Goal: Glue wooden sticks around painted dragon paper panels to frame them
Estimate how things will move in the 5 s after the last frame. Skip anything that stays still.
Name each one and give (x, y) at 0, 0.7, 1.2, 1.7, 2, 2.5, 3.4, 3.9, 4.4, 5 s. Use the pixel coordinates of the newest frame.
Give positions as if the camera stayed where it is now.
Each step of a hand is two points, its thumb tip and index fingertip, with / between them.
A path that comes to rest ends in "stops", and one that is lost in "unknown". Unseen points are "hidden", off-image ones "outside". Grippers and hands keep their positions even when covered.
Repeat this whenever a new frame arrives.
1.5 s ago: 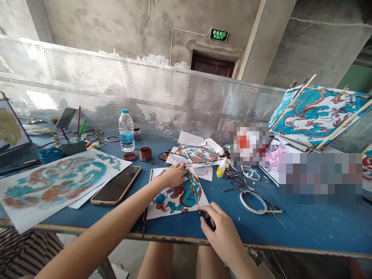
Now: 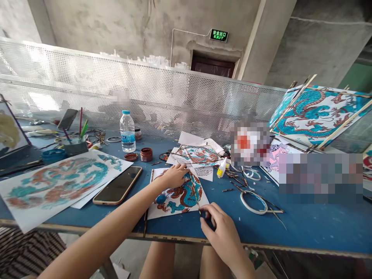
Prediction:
left hand: (184, 178)/(189, 172) (184, 178)/(192, 173) (183, 179)/(190, 169) (183, 179)/(191, 174) (184, 179)/(191, 175) (186, 177)/(191, 176) (184, 179)/(192, 181) (182, 181)/(192, 183) (182, 181)/(193, 184) (185, 182)/(193, 186)

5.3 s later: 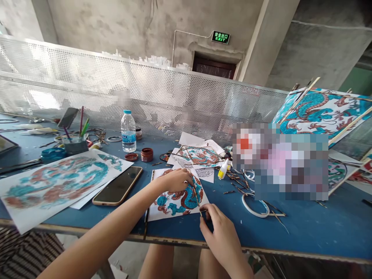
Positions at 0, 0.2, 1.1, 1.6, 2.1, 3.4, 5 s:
dragon paper panel with two sticks: (179, 197) (179, 197) (178, 196) (177, 195) (189, 180) (196, 154) (194, 183)
left hand: (185, 184)/(195, 189) (186, 185)/(195, 190) (181, 175)/(186, 170) (174, 173)/(178, 169) (168, 152)/(167, 148) (176, 152)/(178, 148) (179, 168)/(180, 162)
right hand: (205, 216)/(200, 213) (205, 217)/(200, 213) (210, 209)/(209, 207) (194, 176)/(198, 172) (206, 166)/(208, 159) (216, 155)/(222, 148) (218, 170)/(222, 163)

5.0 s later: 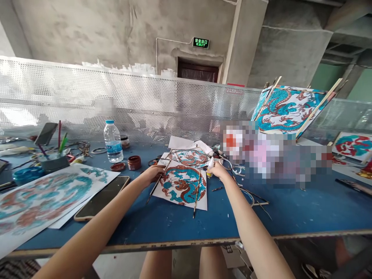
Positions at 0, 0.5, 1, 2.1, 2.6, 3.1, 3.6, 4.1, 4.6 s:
dragon paper panel with two sticks: (183, 186) (191, 195) hidden (190, 212) stops
white glue bottle with yellow cap: (210, 168) (210, 161) (208, 157) (186, 157) (182, 163) stops
left hand: (167, 173)/(168, 167) (171, 179)/(168, 168) unknown
right hand: (206, 170)/(210, 163) (210, 156)/(210, 159) (205, 155)/(207, 155) (183, 159)/(184, 157) (177, 165)/(180, 164) (177, 165)/(179, 165) (178, 164)/(180, 165) stops

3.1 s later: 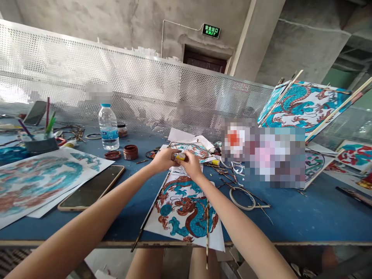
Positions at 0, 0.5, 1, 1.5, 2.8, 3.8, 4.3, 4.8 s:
white glue bottle with yellow cap: (181, 157) (182, 156) (183, 156) (183, 156) (197, 158) (195, 154) (183, 158) (183, 160)
left hand: (178, 165)/(182, 154) (179, 163)/(183, 150) (180, 162)/(183, 151) (181, 163)/(183, 152) (201, 168)/(198, 156) (193, 162)/(194, 150) (181, 165)/(182, 156) (165, 182)/(174, 158)
right hand: (176, 158)/(179, 158) (177, 157)/(180, 158) (178, 156)/(181, 158) (178, 157)/(182, 160) (195, 161)/(199, 160) (190, 154)/(192, 155) (178, 161)/(181, 160) (178, 162)/(182, 162)

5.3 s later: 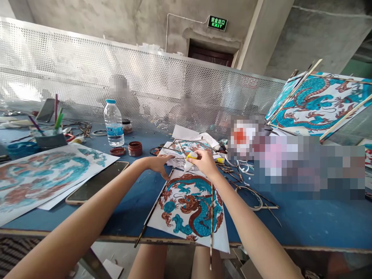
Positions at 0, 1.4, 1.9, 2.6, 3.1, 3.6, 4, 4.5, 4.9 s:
white glue bottle with yellow cap: (192, 156) (208, 151) (207, 152) (207, 153) (207, 153) (210, 158) (214, 154) (220, 158) (217, 158)
left hand: (169, 181)/(174, 155) (184, 163)/(192, 133) (181, 162)/(196, 139) (180, 162)/(196, 142) (180, 162)/(195, 142) (180, 152)/(187, 143) (172, 154)/(176, 145) (174, 152)/(176, 144) (177, 151)/(178, 144)
right hand: (188, 159)/(191, 159) (205, 151)/(207, 149) (203, 152)/(207, 151) (203, 153)/(206, 151) (203, 153)/(206, 151) (206, 160)/(209, 160) (213, 149)/(216, 151) (219, 159)/(220, 158) (217, 159)/(219, 161)

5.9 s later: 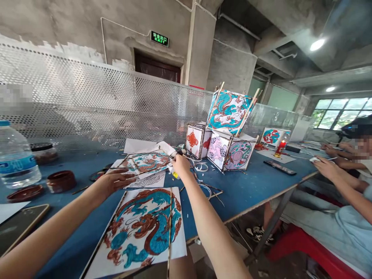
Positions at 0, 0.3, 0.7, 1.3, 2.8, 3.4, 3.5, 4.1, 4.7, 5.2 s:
left hand: (127, 179)/(129, 170) (127, 179)/(129, 171) (128, 180)/(130, 172) (128, 180)/(130, 172) (118, 180)/(117, 173) (94, 176)/(97, 167) (90, 185)/(94, 180) (98, 197)/(92, 196) (90, 166)/(91, 166) (126, 187)/(128, 188)
right hand: (172, 162)/(173, 162) (172, 164)/(171, 165) (169, 169)/(168, 171) (172, 165)/(169, 165) (161, 177)/(153, 172) (170, 164)/(165, 163) (172, 164)/(168, 163) (173, 164)/(170, 164) (190, 155)/(188, 153) (188, 179)/(190, 174)

